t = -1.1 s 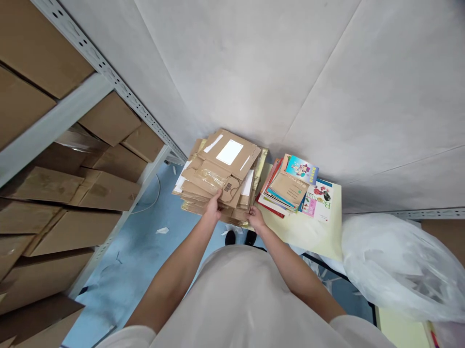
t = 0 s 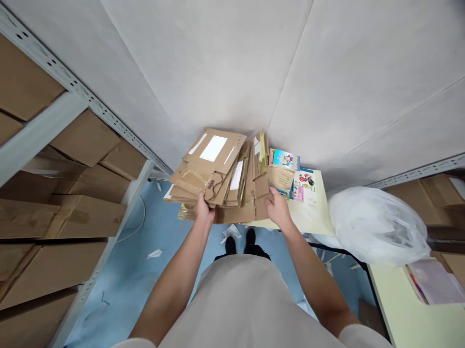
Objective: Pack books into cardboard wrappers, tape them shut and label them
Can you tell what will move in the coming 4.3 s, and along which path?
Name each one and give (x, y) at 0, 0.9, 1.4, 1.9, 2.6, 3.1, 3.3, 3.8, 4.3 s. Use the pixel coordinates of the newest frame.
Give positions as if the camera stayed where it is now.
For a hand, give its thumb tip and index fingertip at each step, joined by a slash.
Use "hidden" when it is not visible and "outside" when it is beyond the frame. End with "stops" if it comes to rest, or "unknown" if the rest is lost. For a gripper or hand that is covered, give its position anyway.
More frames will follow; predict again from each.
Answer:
brown cardboard box with white labels: (256, 186) (273, 186) (332, 173) outside outside outside outside outside outside
left hand: (205, 190)/(204, 190) (255, 198)/(230, 168) (287, 202)/(279, 182) outside outside outside outside outside outside
right hand: (267, 199)/(265, 187) (303, 215)/(297, 199) (413, 262)/(394, 234) outside outside outside outside outside outside

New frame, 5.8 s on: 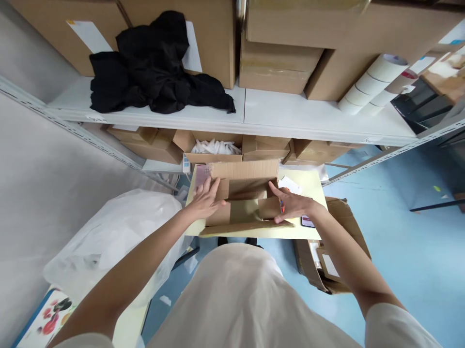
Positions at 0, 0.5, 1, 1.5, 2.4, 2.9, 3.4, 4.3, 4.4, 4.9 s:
brown cardboard box with white labels: (243, 198) (240, 207) (241, 203) (245, 212) (245, 213) (248, 213) (244, 214) stops
blue and orange tape dispenser: (282, 205) (282, 205) (282, 205) (282, 205) (282, 205) (287, 201) (286, 191) (264, 204) stops
left hand: (225, 198)/(218, 179) (217, 207)/(218, 198) (215, 212)/(200, 181) (228, 213)/(221, 193) (239, 225)/(239, 208) (243, 232)/(241, 209) (242, 233)/(241, 209) (249, 203)/(247, 202) (248, 203)/(245, 201) (211, 205)/(207, 200)
right hand: (276, 222)/(270, 184) (273, 222)/(271, 189) (267, 219)/(293, 186) (270, 215)/(273, 197) (268, 217)/(272, 202) (276, 206)/(280, 206) (299, 189)/(304, 202) (272, 196)/(279, 206) (270, 196)/(279, 207) (271, 199)/(282, 209)

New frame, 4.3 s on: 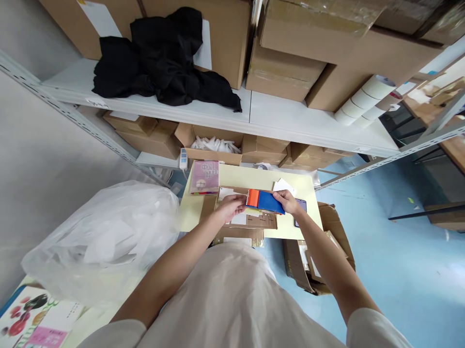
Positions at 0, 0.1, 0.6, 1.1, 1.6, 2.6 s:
brown cardboard box with white labels: (243, 215) (243, 215) (243, 215) (244, 212) (252, 212) (252, 201)
blue and orange tape dispenser: (264, 201) (263, 201) (264, 203) (263, 203) (278, 199) (310, 204)
left hand: (249, 199)/(247, 198) (249, 200)/(245, 197) (211, 200)/(205, 196) (220, 198)/(212, 190) (237, 230)/(232, 192) (277, 225)/(281, 201)
right hand: (273, 194)/(278, 205) (271, 194)/(279, 205) (271, 196)/(281, 207) (268, 196)/(276, 208) (272, 195)/(280, 205) (303, 205)/(305, 215)

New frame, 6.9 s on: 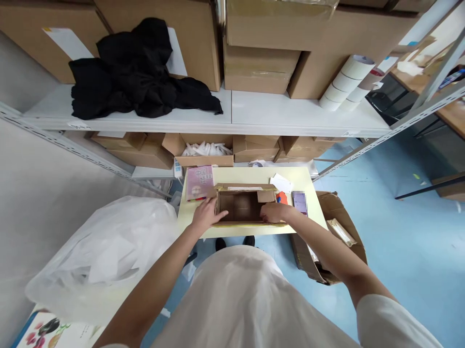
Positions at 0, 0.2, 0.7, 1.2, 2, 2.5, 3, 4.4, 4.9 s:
small stack of books with pink cover: (200, 182) (200, 182) (200, 182) (200, 182) (196, 178) (198, 178) hidden (243, 192) (243, 192)
left hand: (226, 214)/(219, 198) (229, 235)/(220, 199) (229, 228)/(219, 195) (228, 224)/(218, 194) (194, 195)/(190, 195) (198, 193)/(194, 192) unknown
right hand: (262, 218)/(260, 216) (265, 223)/(256, 200) (266, 219)/(270, 190) (270, 207)/(264, 175) (264, 193)/(263, 175) (264, 196)/(263, 176) (275, 196)/(267, 179) (269, 196)/(268, 178) (272, 203)/(268, 189)

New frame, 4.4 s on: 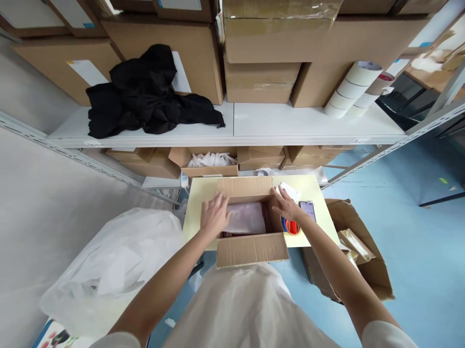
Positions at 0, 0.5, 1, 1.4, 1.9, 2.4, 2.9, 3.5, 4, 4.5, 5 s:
brown cardboard box with white labels: (248, 217) (247, 219) (247, 209) (248, 214) (247, 211) (248, 206) (247, 208) stops
blue and orange tape dispenser: (291, 225) (291, 225) (291, 225) (291, 225) (291, 225) (286, 222) (287, 214) (256, 200) (258, 201) (259, 202) (257, 198)
left hand: (230, 212)/(230, 198) (204, 217)/(216, 213) (220, 230)/(224, 214) (221, 218)/(208, 200) (237, 231)/(229, 204) (245, 229)/(236, 200) (247, 228)/(237, 201) (245, 225)/(238, 204) (243, 195)/(244, 199) unknown
right hand: (274, 207)/(273, 189) (277, 216)/(273, 201) (278, 227)/(272, 209) (271, 207)/(275, 185) (268, 213)/(270, 196) (281, 205)/(281, 195) (282, 222)/(284, 223) (263, 188)/(273, 198) (268, 191)/(276, 201) stops

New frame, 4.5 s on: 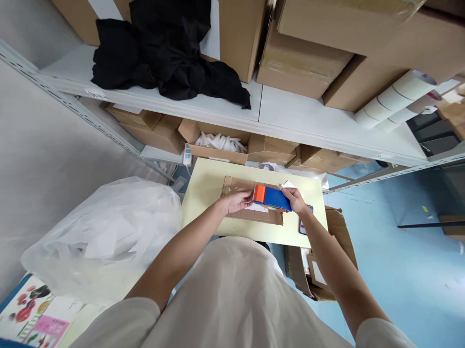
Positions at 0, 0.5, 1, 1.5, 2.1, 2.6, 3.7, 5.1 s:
brown cardboard box with white labels: (252, 203) (252, 203) (252, 203) (251, 201) (255, 201) (254, 199) (247, 196) (245, 197)
blue and orange tape dispenser: (271, 197) (272, 193) (270, 195) (268, 193) (282, 192) (304, 200) (296, 202) (290, 212)
right hand: (282, 189)/(287, 200) (284, 187)/(290, 198) (277, 189)/(288, 200) (277, 190)/(287, 200) (280, 188)/(289, 198) (306, 197)/(314, 205) (291, 197)/(297, 204) (269, 230)/(279, 201)

